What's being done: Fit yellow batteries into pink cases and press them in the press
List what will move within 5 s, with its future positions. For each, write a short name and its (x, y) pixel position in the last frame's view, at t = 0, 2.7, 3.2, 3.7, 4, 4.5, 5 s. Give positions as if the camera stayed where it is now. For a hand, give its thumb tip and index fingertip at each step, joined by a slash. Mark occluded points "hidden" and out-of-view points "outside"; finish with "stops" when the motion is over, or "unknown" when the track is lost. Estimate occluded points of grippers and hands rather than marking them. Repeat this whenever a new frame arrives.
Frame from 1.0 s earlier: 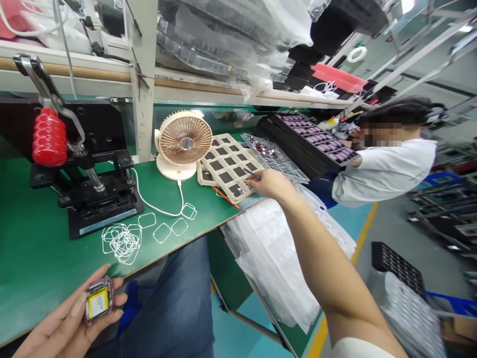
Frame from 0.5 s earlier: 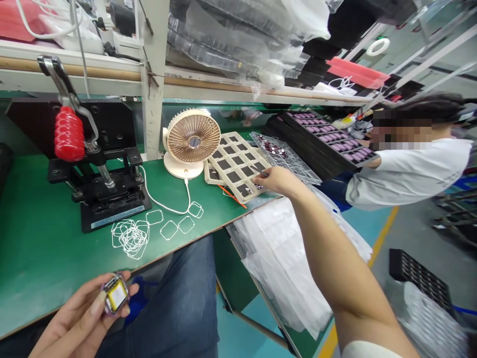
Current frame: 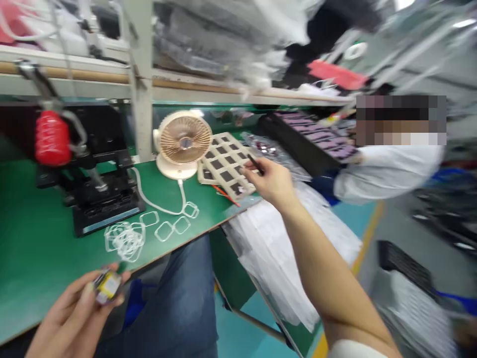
pink case with yellow battery: (107, 286) hidden hidden hidden (135, 285) (128, 284) (123, 291)
pink back cover: hidden hidden (339, 209) (168, 278) (147, 279) (137, 283) (126, 288)
black tweezers: (256, 165) (329, 206) (359, 214) (198, 272) (160, 305) (160, 299) (150, 316)
right hand: (241, 174)/(243, 172) (324, 208)/(332, 211) (333, 204)/(331, 209) (177, 279)/(181, 274) (155, 289)/(149, 283) (139, 288)/(136, 283) (131, 300)/(124, 291)

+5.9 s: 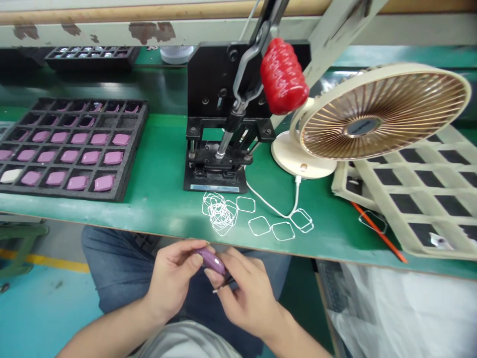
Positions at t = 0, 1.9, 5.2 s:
pink case with yellow battery: (211, 263) (208, 164) hidden
pink back cover: (212, 260) (207, 163) hidden
black foam tray of pink cases: (69, 147) (69, 147) (70, 179)
left hand: (204, 256)/(202, 243) (194, 198)/(197, 195) (27, 208)/(31, 210)
right hand: (212, 270)/(210, 266) (271, 138)/(249, 140) (126, 158)/(135, 170)

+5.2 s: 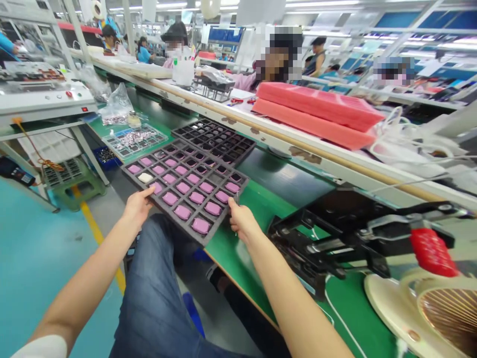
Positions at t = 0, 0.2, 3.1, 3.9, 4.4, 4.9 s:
black tweezers: hidden hidden (233, 207) (305, 296) outside outside
black foam tray of pink cases: (185, 185) (179, 189) (182, 177) (175, 170) stops
left hand: (153, 184)/(152, 186) (153, 194)/(144, 189) (166, 185)/(151, 182) (212, 162)/(208, 155) (211, 154)/(205, 148) (277, 334)/(270, 333)
right hand: (226, 197)/(225, 208) (225, 198)/(225, 205) (223, 203)/(224, 218) unknown

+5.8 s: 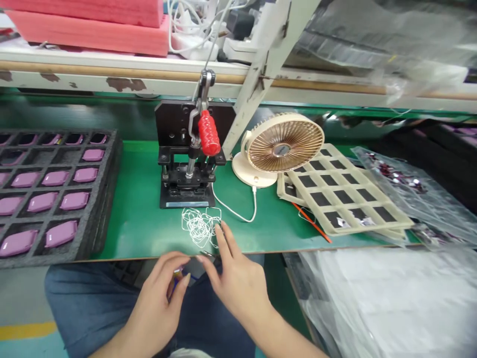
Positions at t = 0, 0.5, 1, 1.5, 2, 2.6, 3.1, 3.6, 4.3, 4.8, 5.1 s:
pink case with yellow battery: (177, 275) (150, 261) (126, 249) hidden hidden (120, 256) (121, 284) (112, 293) (102, 289) (115, 281) (115, 290)
black tweezers: (209, 255) hidden hidden hidden (212, 224) hidden hidden hidden hidden hidden hidden
pile of white square rings: (199, 227) (180, 231) (127, 208) (141, 171) (152, 142) stops
left hand: (185, 273)/(190, 260) (156, 271)/(174, 242) (126, 251)/(133, 229) (135, 226)/(145, 211) (135, 213)/(142, 208) (121, 256)/(128, 251) (126, 281)/(135, 274) (121, 278)/(125, 269) (97, 284)/(111, 265) (114, 279)/(124, 260) (115, 285)/(123, 263)
right hand: (205, 252)/(216, 226) (177, 254)/(178, 229) (134, 217)/(139, 204) (121, 153)/(129, 144) (198, 224)/(201, 213) (198, 236)/(193, 220) (121, 207)/(124, 195) (124, 171)/(134, 163) (126, 154)/(136, 149) (133, 158)/(142, 153) (119, 149)/(130, 143)

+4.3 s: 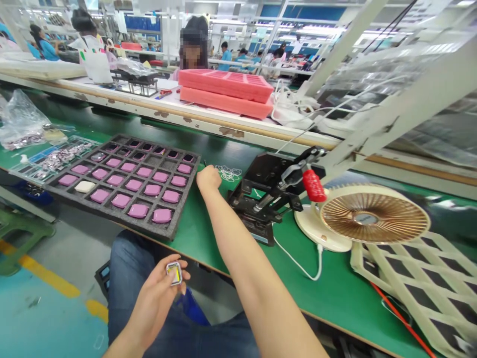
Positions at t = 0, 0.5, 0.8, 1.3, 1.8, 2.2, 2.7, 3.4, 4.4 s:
pink case with yellow battery: (174, 272) (187, 271) (184, 278) (217, 268) (238, 265) (243, 266) (242, 267) (242, 267) (230, 254)
black tweezers: hidden hidden hidden (309, 282) (307, 301) (282, 300) (281, 302) (282, 314) (305, 287)
left hand: (175, 265)/(179, 256) (190, 269)/(192, 257) (189, 274)/(188, 260) (222, 266)/(216, 256) (252, 263)/(241, 255) (259, 266)/(247, 257) (259, 267)/(248, 258) (257, 266)/(248, 256) (237, 250)/(231, 241)
right hand: (200, 172)/(208, 171) (203, 177)/(209, 175) (201, 168)/(208, 166) (314, 277)/(281, 272) (277, 286)/(277, 277) (255, 282)/(255, 272) (254, 284)/(253, 274) (252, 288)/(251, 276) (280, 268)/(277, 263)

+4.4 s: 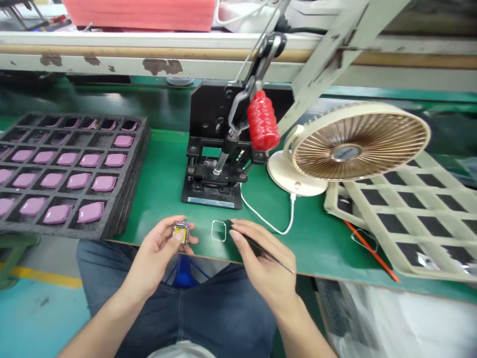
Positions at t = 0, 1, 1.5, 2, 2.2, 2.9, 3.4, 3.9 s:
pink case with yellow battery: (180, 234) hidden hidden (205, 265) (217, 267) (203, 258) (206, 255) (202, 269)
black tweezers: (262, 250) outside outside outside outside (234, 254) (233, 253) (225, 265)
right hand: (237, 234)/(233, 231) (468, 258)/outside outside outside outside/(459, 246) (209, 259)/(213, 269) (208, 255)/(210, 264) (205, 264)/(201, 251)

